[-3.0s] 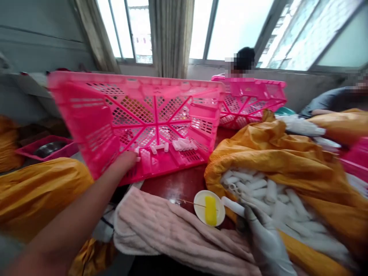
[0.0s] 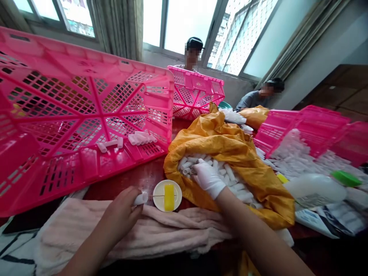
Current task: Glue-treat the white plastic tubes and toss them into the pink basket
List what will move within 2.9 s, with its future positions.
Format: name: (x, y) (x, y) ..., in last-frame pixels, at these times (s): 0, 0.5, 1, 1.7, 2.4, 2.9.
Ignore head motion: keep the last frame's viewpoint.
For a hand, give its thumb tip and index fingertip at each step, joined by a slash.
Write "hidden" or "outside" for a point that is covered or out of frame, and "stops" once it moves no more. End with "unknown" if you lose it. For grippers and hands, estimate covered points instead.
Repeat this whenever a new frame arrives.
white plastic tube: (141, 199) (148, 195) (149, 192) (149, 192) stops
white plastic tube: hidden (187, 191) (177, 181) hidden hidden hidden
left hand: (140, 203)/(142, 201) (148, 198)/(147, 201) (148, 196)/(147, 198) stops
right hand: (192, 173)/(193, 173) (195, 182)/(184, 184) (176, 182)/(177, 171) (175, 182)/(170, 180) (177, 182)/(173, 179) (177, 186)/(174, 185)

